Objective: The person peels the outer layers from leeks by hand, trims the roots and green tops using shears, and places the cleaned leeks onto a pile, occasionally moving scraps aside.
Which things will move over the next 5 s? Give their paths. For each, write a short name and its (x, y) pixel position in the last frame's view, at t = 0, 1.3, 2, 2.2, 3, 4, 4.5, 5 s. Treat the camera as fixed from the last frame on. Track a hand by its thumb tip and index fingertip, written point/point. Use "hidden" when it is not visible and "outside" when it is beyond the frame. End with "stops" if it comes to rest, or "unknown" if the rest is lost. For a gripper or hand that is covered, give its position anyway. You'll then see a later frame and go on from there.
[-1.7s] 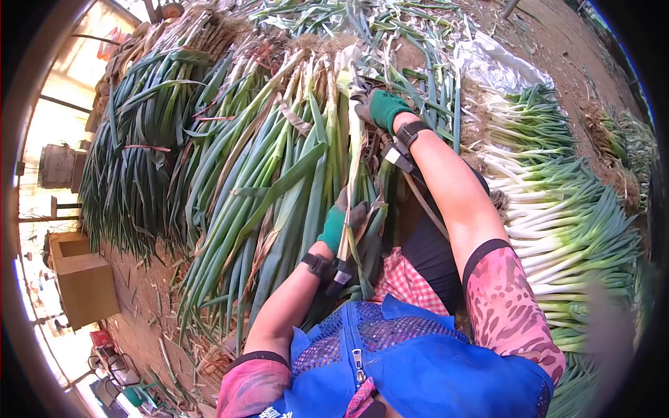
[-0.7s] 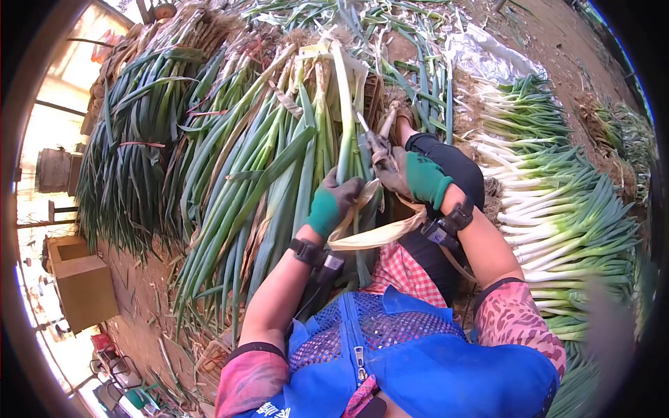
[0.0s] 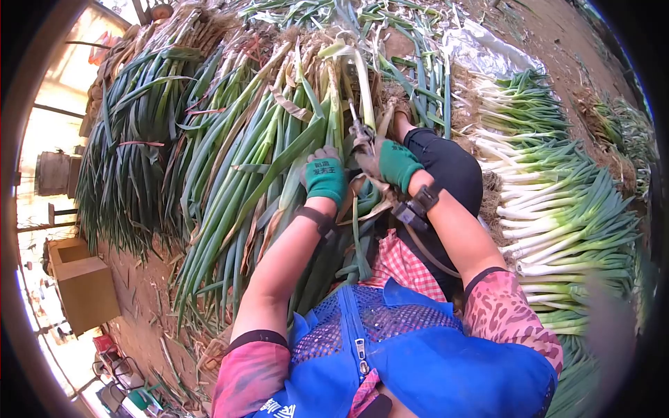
metal air nozzle tool with hose: (362, 138) (344, 100) (377, 144) (410, 143) (365, 167) (349, 106) (352, 96) (346, 91)
leek with long green leaves: (334, 141) (348, 158) (360, 161) (393, 164) stops
thick leek with loose outer leaf: hidden (315, 147) (315, 147) (315, 147) (324, 151) (337, 152) (344, 153) (346, 155)
left hand: (347, 173)/(327, 155) (359, 175)/(356, 181) (364, 179)/(365, 182) (400, 201)/(398, 201) (322, 169)/(326, 162) (329, 162)/(338, 177) (338, 171)/(341, 184) (345, 176)/(348, 186)
right hand: (357, 157)/(374, 153) (344, 116)/(354, 110) (375, 166)/(390, 157) (400, 149)/(404, 143) (364, 192)/(371, 191) (348, 124)/(363, 123) (354, 116)/(363, 109) (351, 106)/(360, 100)

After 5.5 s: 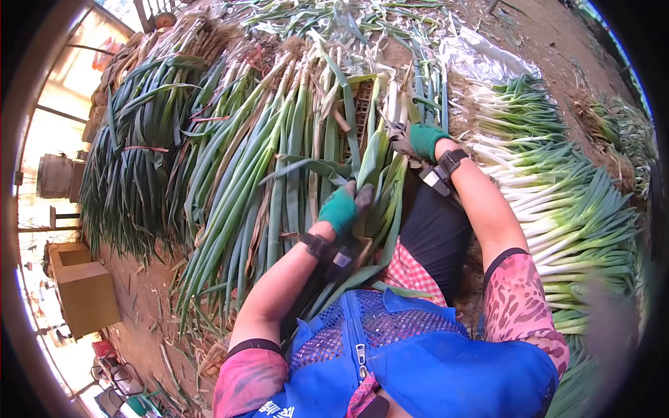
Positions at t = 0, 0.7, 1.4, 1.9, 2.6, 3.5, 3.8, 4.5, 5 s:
metal air nozzle tool with hose: (398, 135) (363, 176) (357, 167) (356, 158) (364, 145) (374, 159) (375, 185) (355, 145) (354, 144)
thick leek with loose outer leaf: (374, 167) (376, 149) (376, 149) (376, 149) (376, 149) (376, 149) (376, 149) hidden hidden
slender leek with broad leaves: hidden hidden hidden hidden (341, 113) (338, 134) (356, 166) (346, 170) (352, 176)
left hand: (368, 189)/(361, 191) (349, 178)/(345, 171) (337, 137)/(320, 126) (318, 135)/(314, 131) (336, 131)/(327, 123) (321, 142)/(334, 140) (347, 196)/(363, 189) (342, 200)/(356, 192) (350, 203)/(366, 195)
right hand: (398, 143)/(411, 146) (366, 201)/(381, 183) (361, 195)/(378, 166) (358, 182)/(368, 172) (361, 167)/(377, 160) (367, 176)/(372, 175) (376, 208)/(385, 200) (354, 159)/(365, 154) (360, 164)/(367, 154)

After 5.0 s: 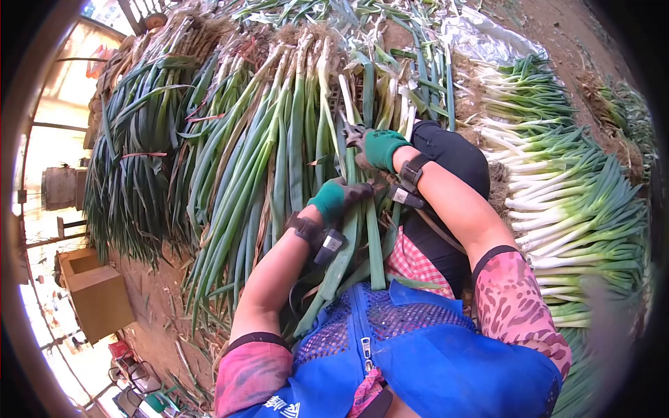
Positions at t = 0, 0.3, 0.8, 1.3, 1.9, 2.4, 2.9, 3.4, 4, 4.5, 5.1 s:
metal air nozzle tool with hose: (354, 136) (394, 150) (379, 152) (362, 179) (354, 106) (347, 105) (368, 128) (374, 154) (369, 154) (375, 148) (351, 165)
slender leek with broad leaves: (353, 172) (372, 176) (372, 176) (372, 176) (372, 176) (372, 176) (372, 176) hidden hidden hidden hidden
thin leek: hidden (326, 126) (343, 143) (333, 145) (337, 147) (336, 156) (345, 160) (346, 144) stops
leek with broad dark leaves: hidden hidden hidden hidden hidden hidden hidden (305, 119) (310, 124) (293, 111) (317, 146)
left hand: (353, 197)/(370, 188) (340, 144)/(331, 146) (344, 157)/(344, 158) (332, 154)/(329, 163) (339, 165)/(335, 174) (341, 173)/(336, 183) (353, 180)/(340, 184) (303, 150)/(289, 139) (323, 149)/(303, 138) (300, 121)/(293, 122) (323, 163)/(326, 170)
right hand: (362, 156)/(369, 145) (399, 174)/(404, 162) (374, 179)/(387, 169) (363, 204)/(377, 190) (353, 116)/(363, 115) (349, 121)/(361, 118) (375, 149)/(383, 141) (373, 175)/(387, 162) (369, 174)/(385, 166) (369, 165)/(383, 159) (352, 194)/(366, 182)

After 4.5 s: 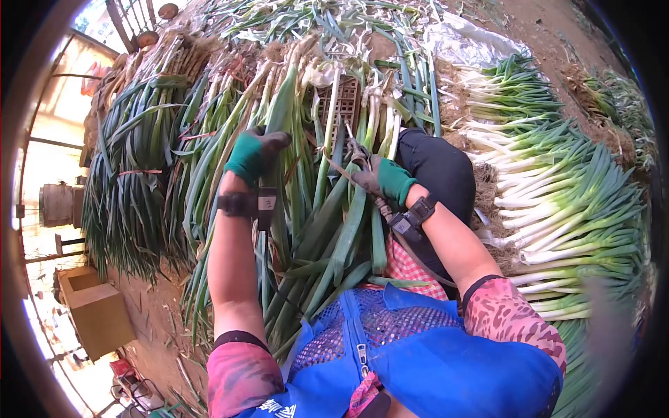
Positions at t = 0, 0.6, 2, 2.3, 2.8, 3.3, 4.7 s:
metal air nozzle tool with hose: (360, 157) (336, 175) (307, 102) (345, 109) (348, 157) (338, 159) (312, 108)
leek with broad dark leaves: (278, 125) (303, 158) (290, 150) (297, 153) (289, 155) stops
small pale-stemmed leek: hidden hidden hidden (293, 141) (296, 134) (314, 151) (327, 162)
left hand: (286, 135)/(279, 136) (310, 175)/(315, 181) (307, 174)/(315, 180) (326, 171)/(332, 184) (307, 144)/(291, 144) (318, 173)/(320, 171) (331, 184)/(325, 189)
right hand: (354, 173)/(368, 168) (337, 202)/(351, 190) (313, 119)/(321, 113) (353, 126)/(358, 121) (351, 178)/(367, 169) (340, 181)/(352, 170) (321, 115)/(327, 112)

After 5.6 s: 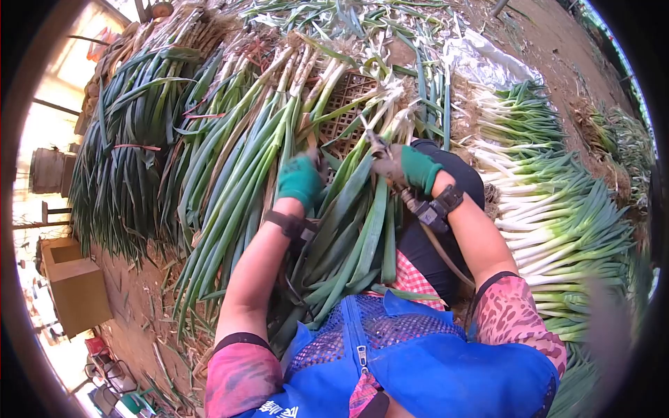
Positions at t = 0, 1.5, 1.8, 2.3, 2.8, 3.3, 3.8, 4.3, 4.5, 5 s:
metal air nozzle tool with hose: (382, 152) (350, 184) (350, 189) (337, 117) (336, 105) (337, 116) (370, 164) stops
leek with light green neck: (310, 131) (322, 156) (320, 160) (324, 160) (328, 167) (328, 176) (339, 179) stops
long leek with papery skin: hidden hidden hidden hidden hidden (284, 145) (284, 145) (310, 162) (303, 159) (304, 170)
left hand: (328, 162)/(315, 159) (313, 187)/(325, 174) (317, 185)/(323, 182) (327, 185)/(336, 182) (327, 201)/(341, 194) (334, 204)/(330, 200) (291, 144)/(267, 132) (305, 195)/(298, 199) (307, 167)/(292, 174) (319, 196)/(293, 185)
right hand: (376, 164)/(387, 174) (356, 215)/(357, 191) (357, 218)/(363, 200) (337, 135)/(346, 133) (338, 124)/(347, 118) (350, 144)/(352, 138) (373, 190)/(388, 172) (369, 190)/(382, 168) (362, 188)/(377, 171) (364, 192)/(374, 178)

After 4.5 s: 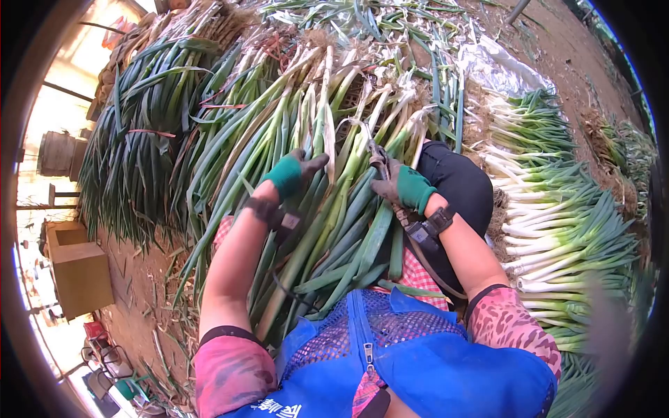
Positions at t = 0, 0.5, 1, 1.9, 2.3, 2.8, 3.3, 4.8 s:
metal air nozzle tool with hose: (379, 162) (384, 163) (354, 194) (349, 185) (345, 156) (337, 113) (349, 117) (381, 170)
long leek with papery skin: (318, 152) (319, 161) (322, 168) (313, 164) (319, 170) (322, 178) (334, 182) (350, 179)
unpeeled green leek: hidden hidden hidden hidden hidden hidden (276, 140) (300, 145)
left hand: (322, 160)/(306, 166) (332, 188)/(307, 176) (330, 186)/(305, 168) (322, 180)/(309, 184) (330, 192)/(313, 194) (334, 204)/(318, 205) (336, 219)/(318, 215) (323, 174)/(311, 176)
right hand: (375, 184)/(389, 168) (377, 187)/(386, 174) (360, 228)/(369, 207) (356, 218)/(365, 197) (345, 188)/(360, 175) (336, 130)/(351, 125) (357, 142)/(364, 132) (375, 192)/(382, 192)

